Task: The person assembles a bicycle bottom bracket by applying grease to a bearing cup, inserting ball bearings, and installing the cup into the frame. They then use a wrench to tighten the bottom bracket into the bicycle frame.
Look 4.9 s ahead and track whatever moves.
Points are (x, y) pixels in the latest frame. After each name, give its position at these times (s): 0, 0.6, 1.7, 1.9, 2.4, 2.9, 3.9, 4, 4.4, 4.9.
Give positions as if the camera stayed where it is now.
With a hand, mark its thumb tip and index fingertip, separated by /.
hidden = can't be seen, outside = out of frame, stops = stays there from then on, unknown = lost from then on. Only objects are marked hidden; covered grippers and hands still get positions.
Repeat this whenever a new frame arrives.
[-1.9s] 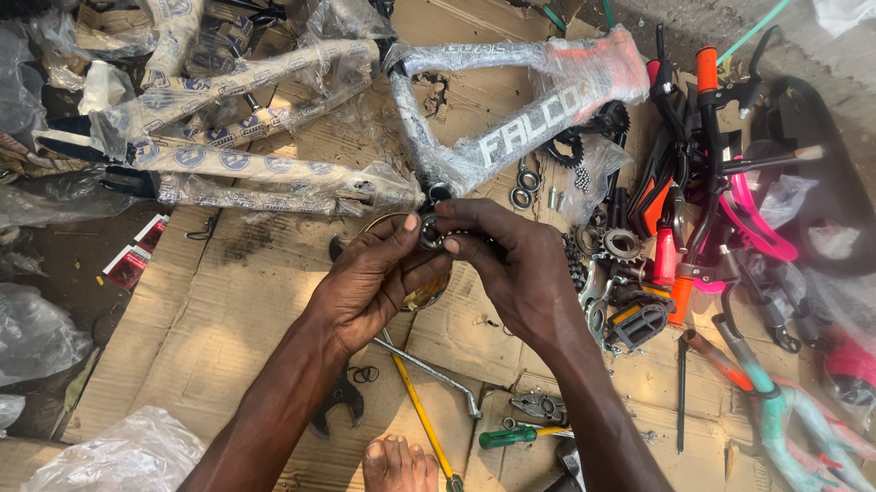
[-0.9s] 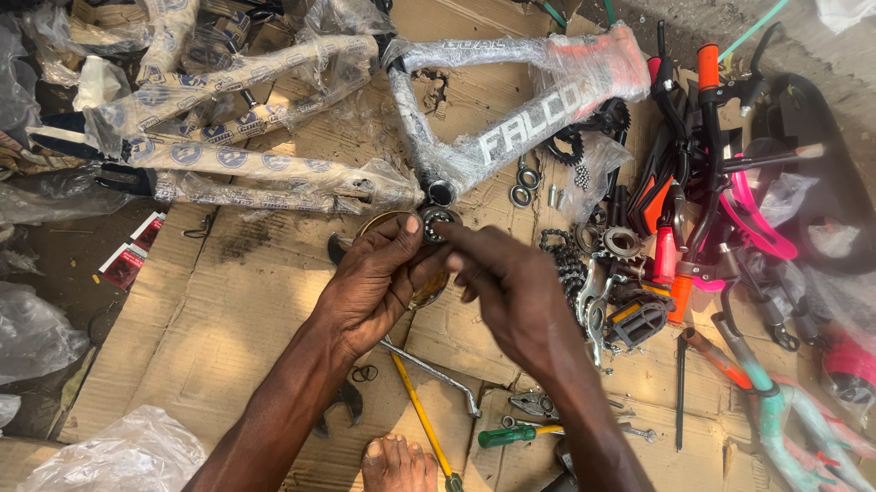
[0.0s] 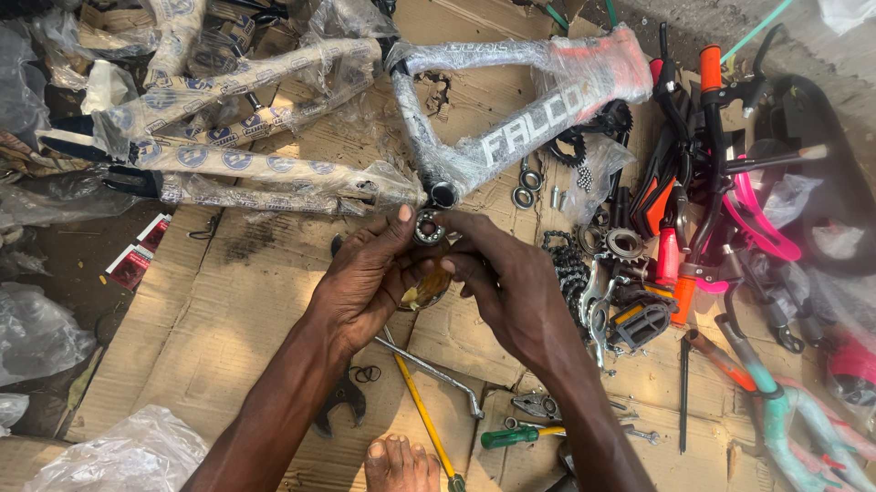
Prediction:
round metal bearing cup: (430, 228) (429, 236) (421, 245) (423, 239) (399, 214) (358, 201) (358, 201) (366, 214) (360, 206) hidden
silver two-armed bracket plate: (597, 307) (597, 307) (597, 307) (597, 307) (597, 307) (597, 307) (598, 303) (581, 285) (454, 193) (456, 197)
left hand: (405, 212)/(423, 223) (408, 219)/(419, 231) (413, 215)/(419, 237) (410, 212)/(415, 233) (391, 196)/(381, 226) (332, 177)/(348, 192) (340, 181)/(346, 194) (352, 193)/(357, 207) (355, 191)/(343, 215) (461, 196)/(444, 167)
right hand: (446, 262)/(444, 217) (468, 283)/(426, 242) (484, 296)/(435, 244) (443, 291)/(433, 243) (448, 296)/(427, 264) (567, 181)/(560, 182) (583, 335)/(609, 320) (587, 316)/(599, 299) (475, 217)/(479, 200) (462, 209)/(469, 190)

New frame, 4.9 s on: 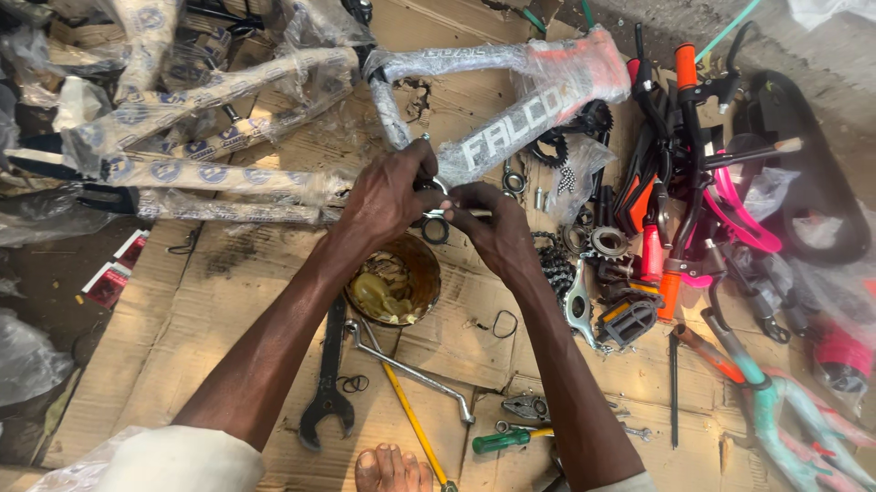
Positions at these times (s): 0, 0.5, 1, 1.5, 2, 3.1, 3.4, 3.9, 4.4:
silver two-armed bracket plate: (435, 202) (426, 190) (418, 191) (409, 185) (407, 191) (408, 188) (413, 186) (406, 196) (402, 193)
left hand: (445, 200)/(428, 172) (421, 207)/(424, 175) (430, 167)/(406, 181) (421, 190)/(430, 174) stops
right hand: (448, 213)/(454, 194) (424, 205)/(438, 182) (431, 202)/(433, 185) (432, 205)/(439, 189) (437, 214)/(438, 196) (436, 205)/(443, 183) (439, 206)/(446, 178) (427, 211)/(423, 190) (430, 215)/(423, 210)

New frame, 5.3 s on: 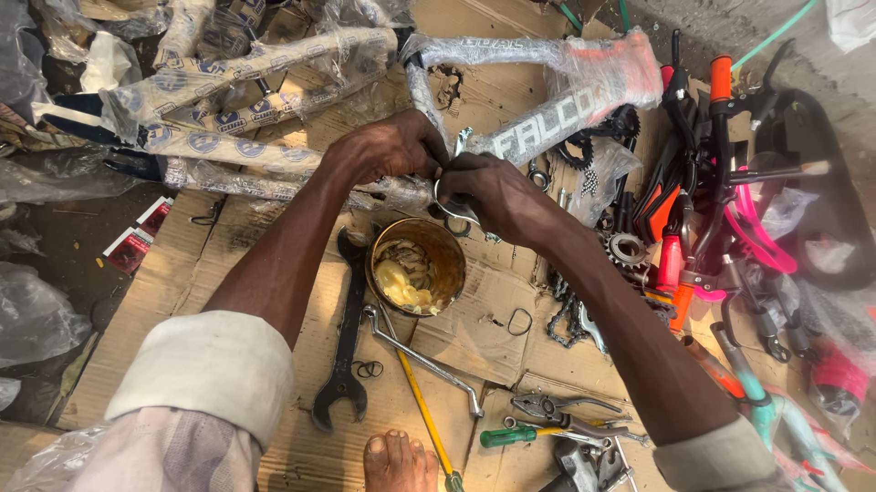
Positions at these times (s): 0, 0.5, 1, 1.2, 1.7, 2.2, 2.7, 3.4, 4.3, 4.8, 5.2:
silver two-armed bracket plate: (446, 191) (445, 193) (445, 194) (446, 181) (443, 186) (442, 192) (445, 199) (450, 177) (450, 194) (468, 213) (469, 216)
left hand: (435, 177)/(449, 167) (432, 179)/(447, 167) (434, 179)/(447, 166) (434, 179)/(447, 167) (434, 178)/(444, 167) (433, 176)/(448, 166) (432, 181)/(447, 167) (434, 177)/(449, 167) (444, 140)/(441, 148) (460, 200)/(451, 173) (473, 207)/(463, 162)
right hand: (454, 199)/(442, 194) (446, 203)/(443, 187) (455, 207)/(433, 186) (445, 203)/(455, 180) (442, 202)/(447, 179) (446, 201)/(445, 187) (453, 202)/(441, 192) (445, 198)/(455, 182) (466, 199)/(435, 173) (366, 340)/(481, 259) (372, 308)/(482, 253)

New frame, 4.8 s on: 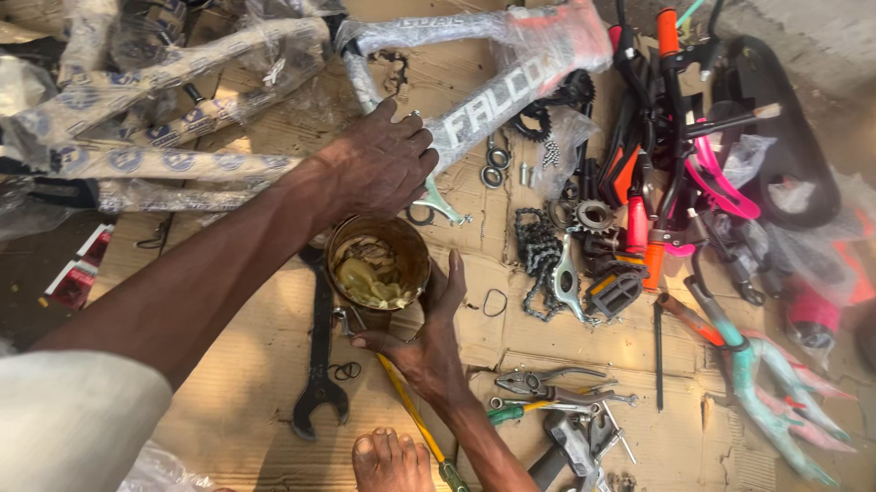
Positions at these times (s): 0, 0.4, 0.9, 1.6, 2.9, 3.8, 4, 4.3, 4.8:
silver two-armed bracket plate: (435, 200) (435, 203) (435, 197) (453, 184) (415, 177) stops
round tin of grease: (378, 262) (383, 260) (730, 408) (705, 408) stops
large black open-ended wrench: (322, 339) (322, 339) (322, 339) (322, 339) (462, 327) (380, 283) (354, 277) (388, 292) (526, 186)
left hand: (424, 188)/(412, 161) (438, 193)/(423, 149) (434, 187)/(400, 150) (429, 187)/(377, 192) (378, 137)/(365, 146) (403, 140)/(410, 117) (403, 142)/(411, 117) (402, 140)/(412, 116) (410, 136)/(419, 115)
right hand: (346, 342)/(452, 245) (349, 309)/(454, 238) (669, 387)/(731, 403) (539, 377)/(557, 358) (451, 343)/(452, 334) (376, 269)/(376, 270) (356, 259)/(354, 266) (383, 282)/(370, 274) (505, 190)/(519, 204)

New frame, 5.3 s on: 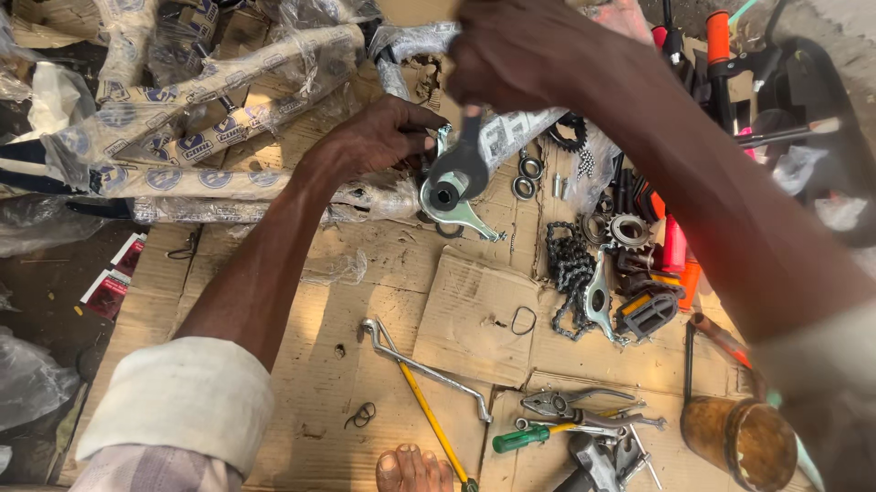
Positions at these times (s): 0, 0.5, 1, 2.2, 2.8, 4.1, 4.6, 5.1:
silver two-armed bracket plate: (446, 205) (445, 194) (442, 191) (440, 192) (443, 193) (436, 184) (439, 190) (442, 197)
large black open-ended wrench: (469, 116) (456, 317) (431, 297) (491, 298) (413, 299) (444, 297) (457, 303) (541, 239)
left hand: (431, 145)/(447, 130) (434, 150)/(443, 125) (431, 153)/(438, 123) (442, 155)/(454, 121) (433, 155)/(439, 136) (439, 135)/(427, 144) (440, 137)/(425, 152) (448, 141)/(431, 155)
right hand: (456, 92)/(492, 92) (447, 288)/(445, 308) (430, 269)/(425, 287) (489, 277)/(484, 278) (412, 257)/(397, 265) (438, 268)/(424, 276) (450, 275)/(441, 290) (514, 231)/(538, 253)

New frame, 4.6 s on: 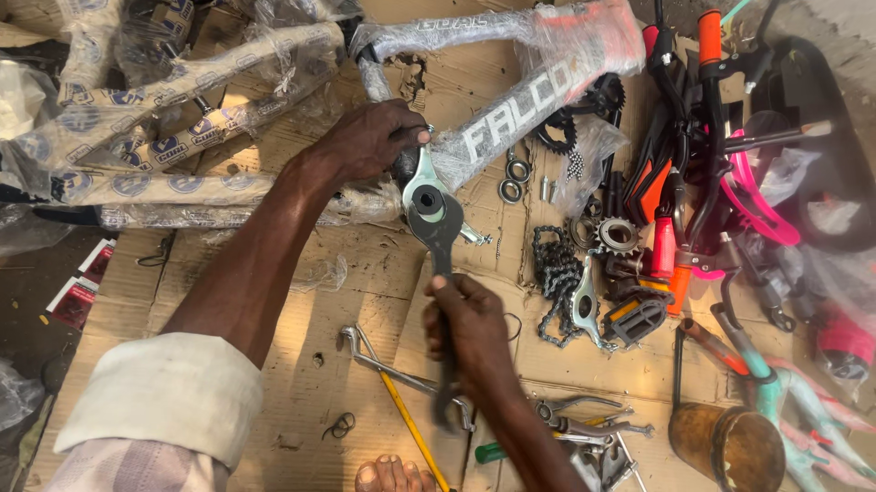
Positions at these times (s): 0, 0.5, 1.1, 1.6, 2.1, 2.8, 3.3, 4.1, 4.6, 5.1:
silver two-armed bracket plate: (427, 191) (430, 199) (433, 216) (429, 194) (432, 196) (425, 197) (428, 195) (425, 192) (425, 195) (430, 200)
large black open-ended wrench: (443, 307) (530, 242) (476, 146) (447, 322) (350, 282) (475, 296) (473, 324) (515, 226) (522, 229) (523, 234)
right hand: (436, 279)/(427, 295) (503, 234)/(527, 256) (473, 148)/(485, 150) (444, 296)/(440, 291) (368, 255)/(362, 254) (455, 269)/(465, 298) (456, 297)/(441, 324) (506, 244)/(480, 201) (526, 243)/(487, 202) (517, 235)/(523, 231)

